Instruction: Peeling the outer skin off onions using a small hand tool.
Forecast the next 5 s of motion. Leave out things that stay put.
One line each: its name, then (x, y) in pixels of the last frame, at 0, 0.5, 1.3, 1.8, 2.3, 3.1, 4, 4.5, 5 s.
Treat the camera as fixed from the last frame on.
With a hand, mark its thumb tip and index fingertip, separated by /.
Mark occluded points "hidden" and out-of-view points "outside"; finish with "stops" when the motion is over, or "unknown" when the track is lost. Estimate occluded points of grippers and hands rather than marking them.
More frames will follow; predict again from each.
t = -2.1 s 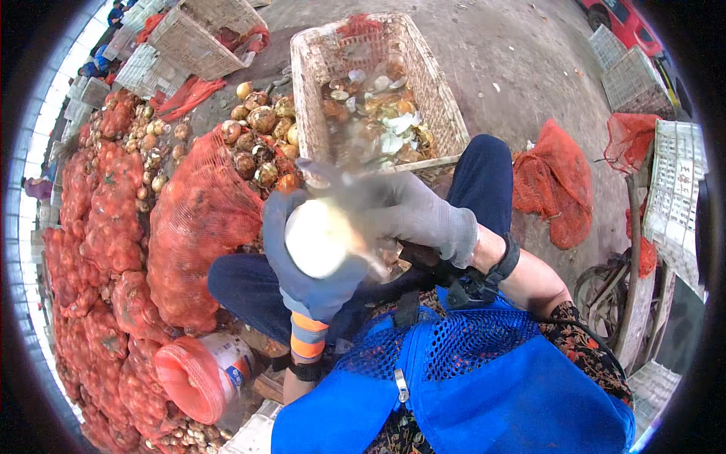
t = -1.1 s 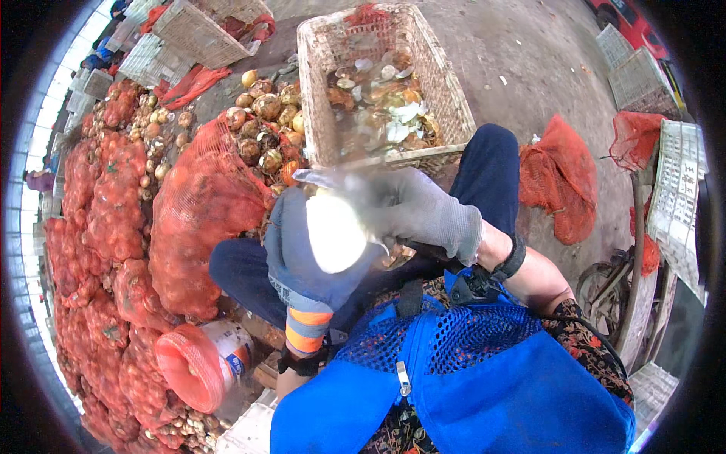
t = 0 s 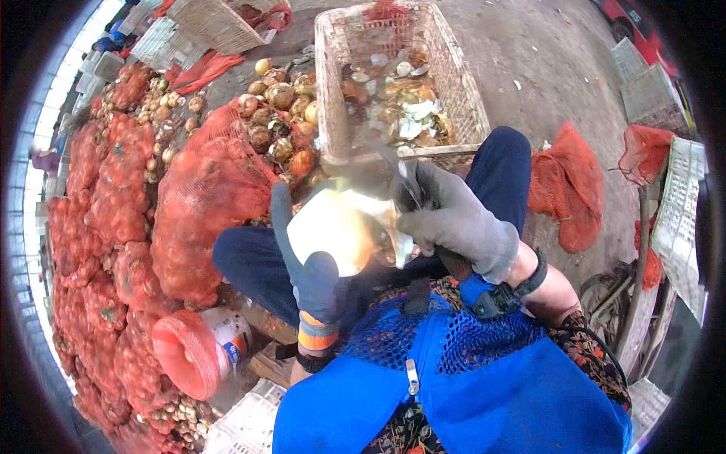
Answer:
small curved knife: (403, 182) (426, 271) (417, 217) (349, 197) (361, 211) (389, 228) (372, 153) (367, 180) (398, 205)
pale peeled onion: (329, 233) (322, 210) (294, 209) (340, 242) (354, 240) (349, 230) (334, 221) (323, 238) (307, 232)
left hand: (335, 253)/(284, 192) (267, 228)/(320, 182) (304, 223)/(286, 182) (361, 241)/(351, 211) (376, 233)/(366, 210) (334, 250)/(335, 206) (278, 227)/(321, 193) (278, 246)/(314, 203) (269, 246)/(280, 190)
right hand: (397, 224)/(393, 198) (416, 318)/(410, 282) (431, 242)/(423, 246) (369, 234)/(384, 194) (372, 235)/(395, 216) (372, 283)/(387, 249) (377, 184)/(392, 137) (374, 223)/(380, 192) (406, 235)/(408, 200)

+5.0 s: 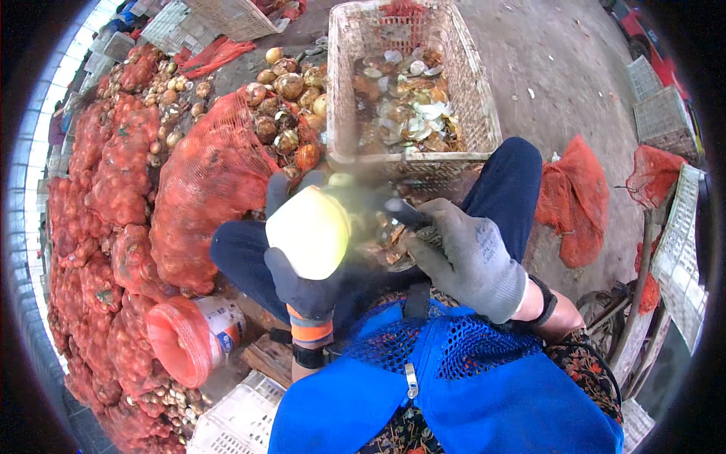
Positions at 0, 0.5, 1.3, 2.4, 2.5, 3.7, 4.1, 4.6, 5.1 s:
small curved knife: (404, 213) (378, 222) (341, 170) (481, 89) (470, 87) (458, 86) (469, 89) (465, 77) (456, 87)
pale peeled onion: (309, 233) (269, 208) (312, 218) hidden hidden hidden hidden hidden hidden
left hand: (268, 247)/(283, 187) (235, 241)/(226, 174) (333, 226)/(269, 200) (133, 304)/(132, 277) (137, 276)/(135, 244) (327, 109)/(325, 97) (335, 101)/(327, 103) (357, 107)/(343, 101) (322, 126)/(325, 124)
right hand: (410, 244)/(415, 208) (388, 257)/(395, 225) (358, 217)/(351, 156) (479, 75)/(457, 81) (476, 77)/(456, 84) (471, 88)/(465, 101) (479, 106)/(468, 112) (472, 90)/(471, 92) (460, 97)/(461, 108)

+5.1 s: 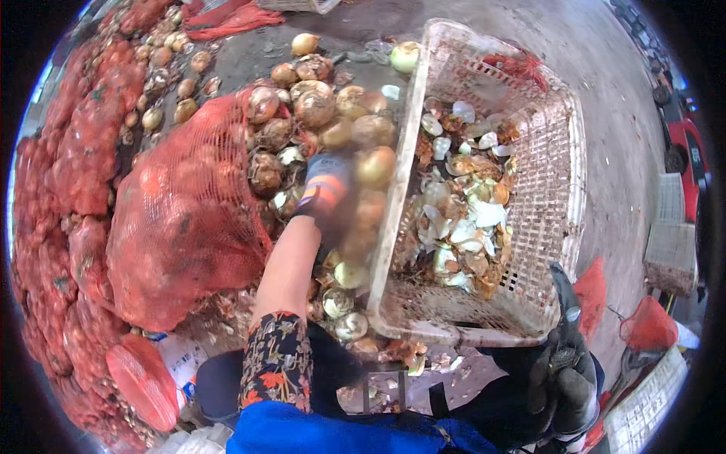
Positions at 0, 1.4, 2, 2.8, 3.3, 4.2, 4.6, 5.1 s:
small curved knife: (568, 318) (564, 332) (536, 330) hidden hidden (482, 401) (422, 444) outside
large golden onion: hidden hidden hidden (374, 311) (321, 299) (153, 239) (87, 312) (249, 364)
left hand: (343, 179)/(347, 173) (347, 273)/(351, 235) (380, 312)/(378, 297) (361, 308)/(362, 292) (331, 315)/(347, 301) (127, 242)/(151, 201) (63, 314)/(78, 275) (246, 383)/(258, 332)
right hand: (570, 369)/(555, 333) (556, 400)/(545, 346) (524, 389)/(518, 347) (389, 334)/(387, 327) (328, 346)/(324, 321) (432, 427)/(427, 401) outside/(378, 441) outside

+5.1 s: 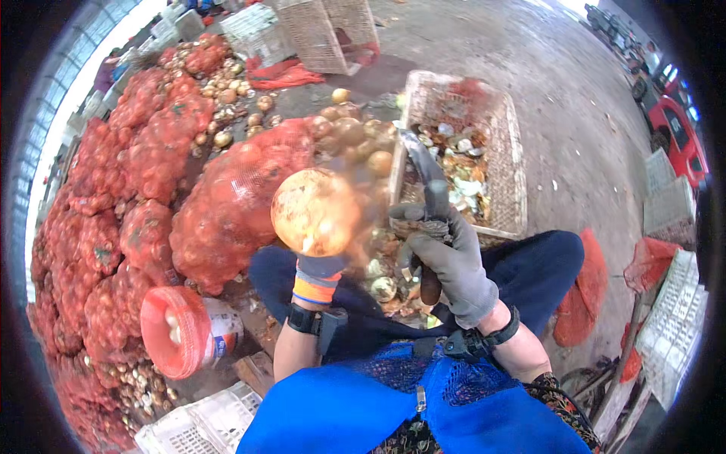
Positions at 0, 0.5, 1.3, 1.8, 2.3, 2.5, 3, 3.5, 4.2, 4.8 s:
small curved knife: (433, 193) (479, 208) (446, 254) (442, 258) (437, 247) (432, 248) (447, 244) (448, 250) (441, 245) (460, 223)
large golden onion: (315, 212) (435, 233) (384, 235) (382, 240) (388, 225) (384, 203) (399, 206) (408, 220) (402, 223) (403, 228)
left hand: (311, 222)/(325, 193) (399, 218)/(405, 196) (355, 242)/(359, 213) (354, 233)/(359, 211) (357, 199)/(393, 201) (363, 200)/(375, 185) (366, 181)/(399, 189) (414, 242)/(400, 198) (364, 215)/(396, 202) (397, 241)/(368, 210)
right hand: (411, 243)/(402, 212) (466, 228)/(454, 215) (456, 267)/(452, 263) (454, 275)/(449, 262) (440, 256)/(429, 252) (434, 244)/(424, 275) (443, 251)/(430, 273) (452, 254)/(434, 265) (439, 266)/(446, 259) (432, 254)/(441, 227)

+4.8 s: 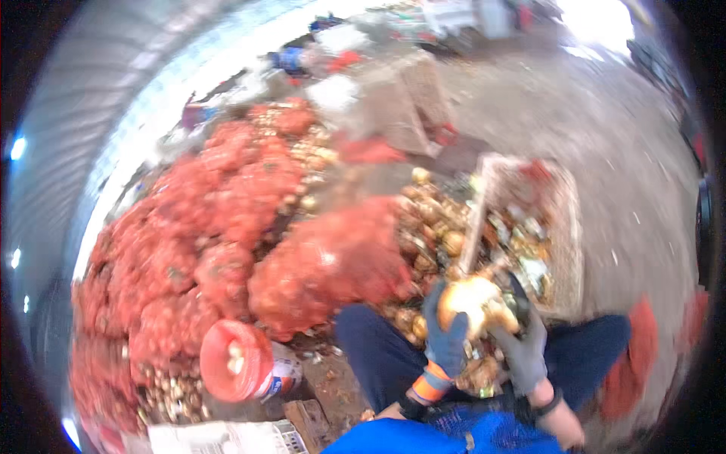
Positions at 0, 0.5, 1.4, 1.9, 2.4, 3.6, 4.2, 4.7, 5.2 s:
small curved knife: (518, 301) (513, 309) (504, 322) (504, 338) hidden hidden hidden hidden (570, 226)
large golden onion: (471, 304) (439, 302) (504, 273) (453, 310) (469, 305) (469, 309) (468, 306) (449, 311) (447, 307)
white onion end slice: hidden hidden hidden hidden hidden hidden hidden (469, 294) (526, 231)
left hand: (464, 315)/(443, 287) (393, 307)/(410, 292) (485, 275)/(476, 246) (431, 304)/(452, 298) (456, 293)/(467, 288) (462, 299)/(458, 296) (455, 293)/(458, 288) (456, 333)/(429, 295) (425, 320)/(450, 287)
right hand: (493, 327)/(503, 305) (464, 363)/(453, 335) (509, 273)/(493, 284) (503, 309)/(491, 307) (487, 328)/(500, 305) (496, 340)/(501, 328) (479, 335)/(484, 326) (507, 283)/(494, 281) (549, 246)/(551, 234)

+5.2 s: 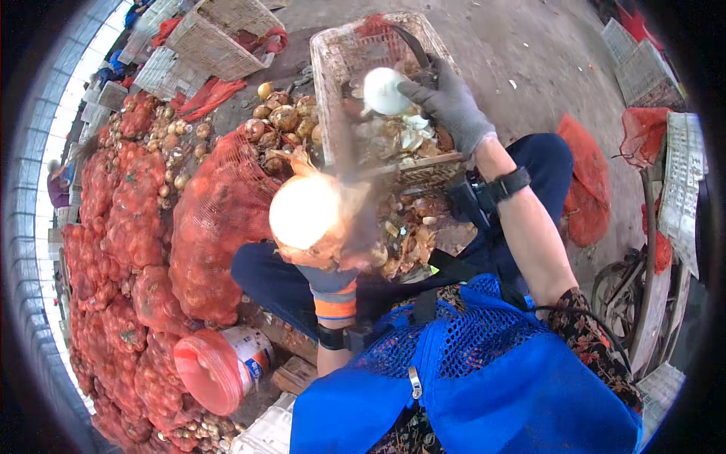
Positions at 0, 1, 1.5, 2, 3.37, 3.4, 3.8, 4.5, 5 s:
small curved knife: (422, 59) (403, 111) (395, 69) (376, 133) (384, 187) (390, 174) (357, 193) (374, 235) (433, 194)
large golden onion: (313, 216) (319, 160) (294, 178) (286, 187) (318, 208) (323, 208) (375, 239) (391, 264) (351, 243)
left hand: (290, 245)/(309, 191) (341, 176)/(262, 151) (283, 205)/(251, 181) (243, 230)/(255, 183) (273, 244)/(298, 203) (281, 244)/(304, 207) (330, 251)/(343, 214) (374, 267)/(361, 230) (302, 254)/(326, 217)
right hand: (401, 90)/(403, 78) (395, 147)/(388, 135) (378, 136)/(380, 93) (400, 160)/(385, 139) (410, 188)/(399, 189) (419, 179)/(410, 184) (382, 210)/(383, 180) (401, 245)/(397, 227) (424, 206)/(435, 182)

